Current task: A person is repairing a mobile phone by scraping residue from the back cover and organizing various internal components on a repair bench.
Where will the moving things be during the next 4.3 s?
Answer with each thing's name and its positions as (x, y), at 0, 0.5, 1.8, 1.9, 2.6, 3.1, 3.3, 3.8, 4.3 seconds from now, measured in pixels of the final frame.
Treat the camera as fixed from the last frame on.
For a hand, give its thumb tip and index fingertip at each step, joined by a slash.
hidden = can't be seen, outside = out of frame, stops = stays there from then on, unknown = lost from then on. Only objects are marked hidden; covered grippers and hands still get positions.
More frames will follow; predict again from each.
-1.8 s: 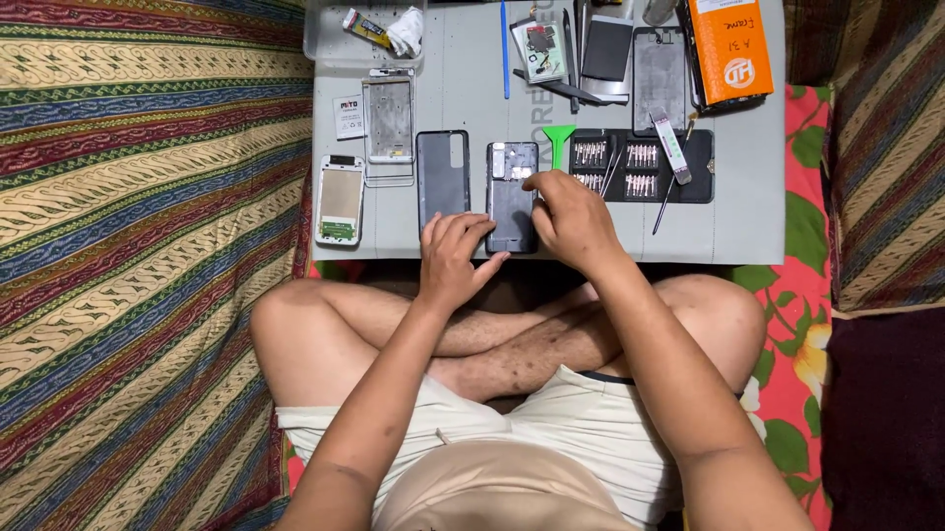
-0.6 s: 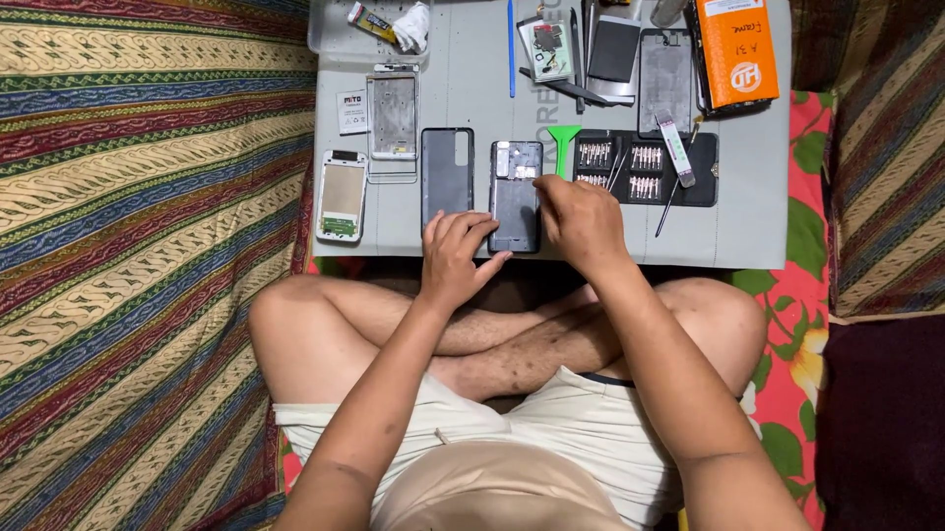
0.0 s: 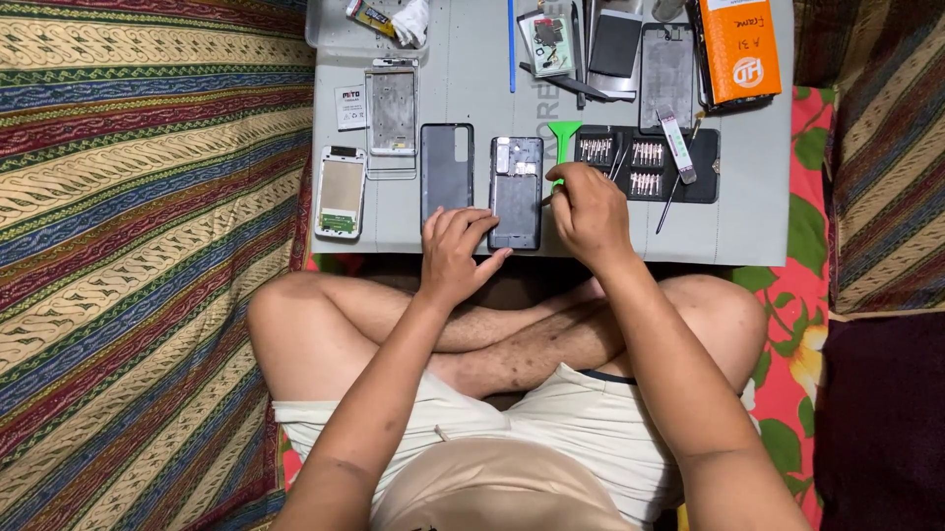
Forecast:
copper precision screwdriver: (554, 193) (555, 195) (562, 191) (562, 190) (549, 194) (551, 193) (556, 189) (516, 196) (498, 197)
left hand: (510, 250)/(498, 220) (518, 240)/(506, 214) (542, 240)/(538, 213) (543, 240)/(537, 213) (533, 242)/(533, 213) (526, 243)/(527, 215) (505, 229)/(490, 189) (509, 230)/(491, 192) (502, 232)/(492, 191)
right hand: (561, 187)/(550, 178) (559, 186)/(552, 181) (573, 180)/(566, 174) (574, 181)/(567, 175) (555, 190)/(552, 184) (552, 186)/(545, 177) (561, 181)/(554, 167) (519, 192)/(512, 178) (505, 197)/(500, 183)

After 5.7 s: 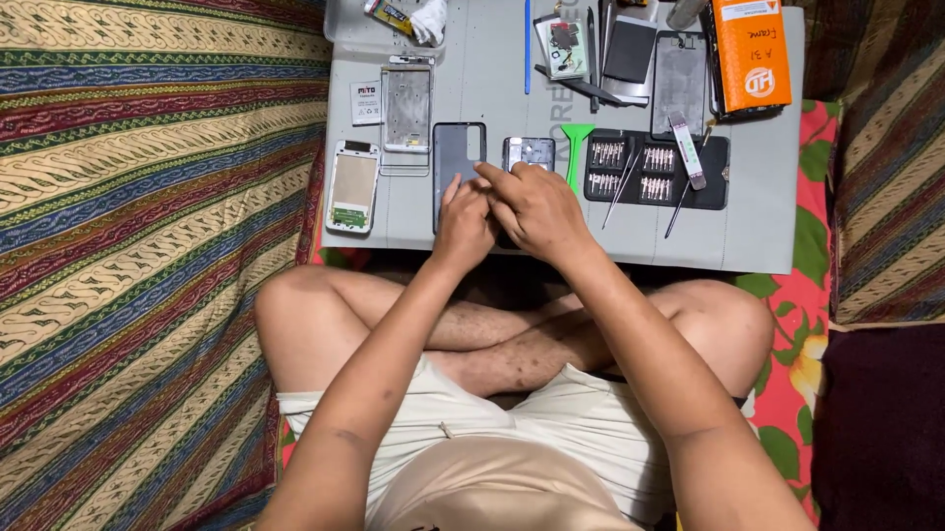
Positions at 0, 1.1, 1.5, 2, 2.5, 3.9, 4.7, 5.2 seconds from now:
left hand: (499, 207)/(505, 199) (511, 213)/(492, 176) (509, 230)/(495, 191) (510, 231)/(495, 190) (510, 232)/(496, 190) (509, 232)/(496, 191) (516, 251)/(501, 196) (515, 250)/(500, 195)
right hand: (493, 196)/(481, 165) (491, 189)/(491, 169) (504, 185)/(497, 162) (506, 190)/(501, 161) (524, 181)/(516, 159) (511, 191)/(500, 172) (509, 191)/(503, 175) (524, 182)/(518, 163)

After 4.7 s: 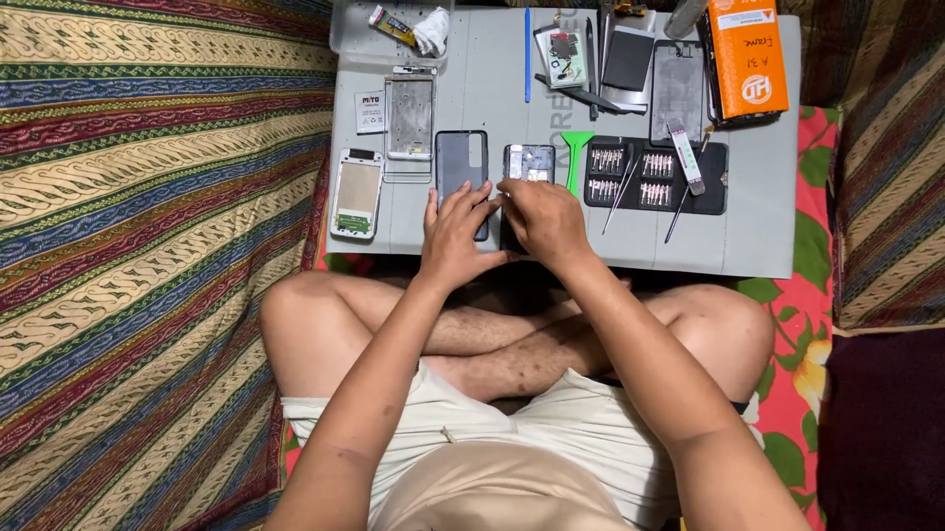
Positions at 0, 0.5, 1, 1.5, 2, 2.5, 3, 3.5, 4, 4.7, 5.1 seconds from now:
copper precision screwdriver: (503, 198) (520, 195) (547, 183) (536, 187) (528, 179) (527, 170) (513, 165) hidden hidden hidden hidden
right hand: (508, 199)/(502, 183) (523, 190)/(516, 171) (560, 170)/(558, 153) (531, 194)/(524, 178) (533, 180)/(528, 172) (537, 172)/(533, 164) (519, 162)/(516, 151) (513, 138)/(526, 143) (514, 146)/(503, 139) (501, 140)/(493, 127) (504, 143)/(496, 127)

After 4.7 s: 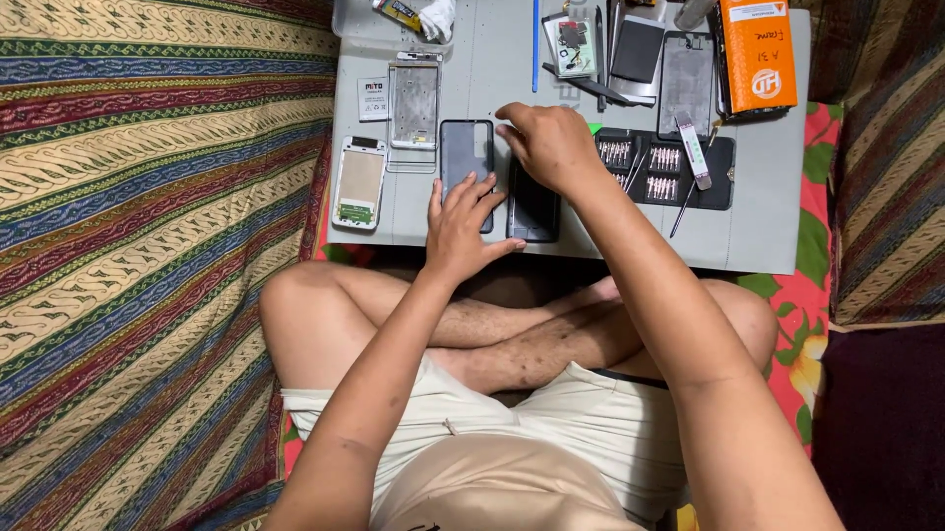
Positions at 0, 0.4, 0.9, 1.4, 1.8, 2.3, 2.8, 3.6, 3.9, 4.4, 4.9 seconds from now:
copper precision screwdriver: hidden hidden hidden hidden hidden (559, 139) (590, 142) (583, 130) hidden hidden hidden
right hand: (510, 129)/(502, 115) (512, 133)/(505, 116) (523, 134)/(505, 107) (522, 129)/(509, 117) (520, 140)/(506, 121) (571, 128)/(559, 109) (600, 135)/(595, 119) (590, 125)/(586, 111) (584, 123)/(584, 110) (573, 107)/(563, 80) (582, 107)/(568, 79)

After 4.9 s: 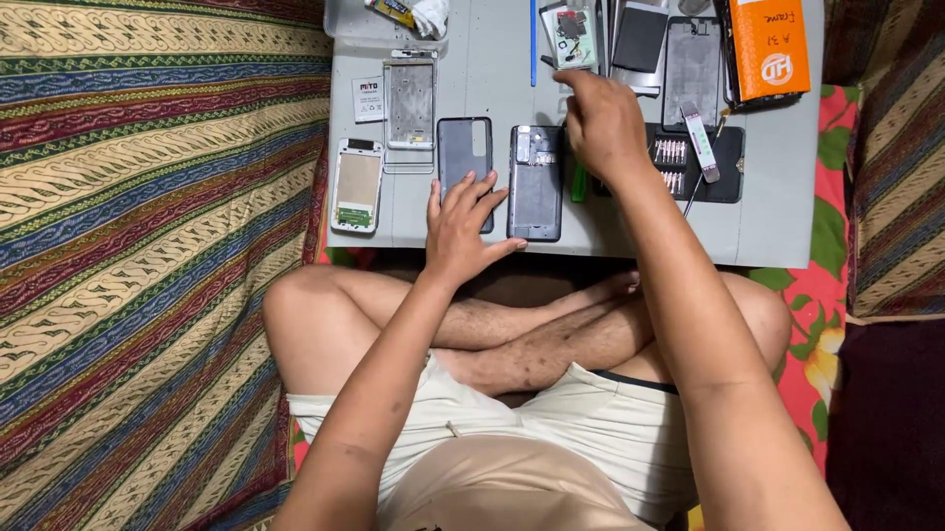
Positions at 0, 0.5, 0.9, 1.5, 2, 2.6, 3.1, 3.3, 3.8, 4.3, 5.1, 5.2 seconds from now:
copper precision screwdriver: hidden hidden hidden hidden hidden hidden (556, 105) (534, 114) (530, 119) (528, 121) hidden hidden
right hand: (577, 102)/(561, 74) (566, 103)/(558, 74) (569, 108)/(564, 80) (574, 105)/(569, 81) (566, 107)/(558, 84) (582, 104)/(567, 73) (568, 104)/(555, 76) (540, 114)/(529, 88) (537, 115)/(523, 90) (534, 117)/(523, 91) (524, 98)/(517, 86) (524, 97)/(521, 81)

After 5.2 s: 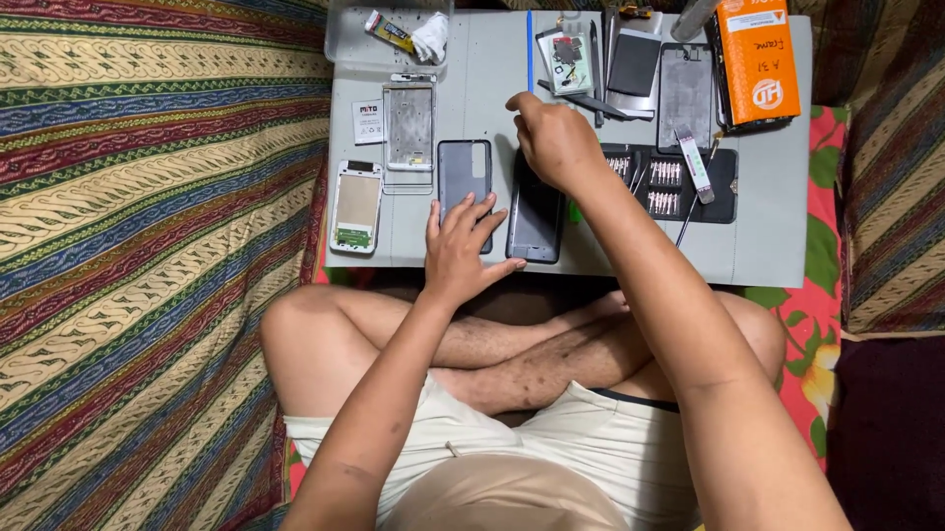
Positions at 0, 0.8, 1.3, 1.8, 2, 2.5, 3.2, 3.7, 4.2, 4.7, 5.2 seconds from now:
copper precision screwdriver: hidden hidden hidden (625, 172) (628, 158) (627, 153) (637, 156) stops
dark phone back cover: (465, 196) (465, 196) (465, 196) (465, 196) (465, 196) (465, 196) (476, 196) (547, 184) (544, 203) stops
left hand: (524, 262)/(504, 213) (525, 262)/(505, 213) (526, 261)/(506, 212) (525, 262)/(504, 212) (524, 265)/(504, 213) (522, 264)/(503, 213) (492, 232)/(459, 195) (521, 215)/(537, 206) (518, 215)/(510, 203) (517, 219)/(506, 204) (522, 224)/(520, 174)
right hand: (521, 121)/(518, 105) (528, 127)/(504, 101) (532, 136)/(514, 121) (631, 177)/(627, 161) (616, 176)/(623, 155) (605, 179)/(612, 162) (561, 202)/(574, 193) (558, 194)/(589, 146) (550, 199)/(573, 170) (546, 199)/(562, 181) (529, 247)/(554, 168)

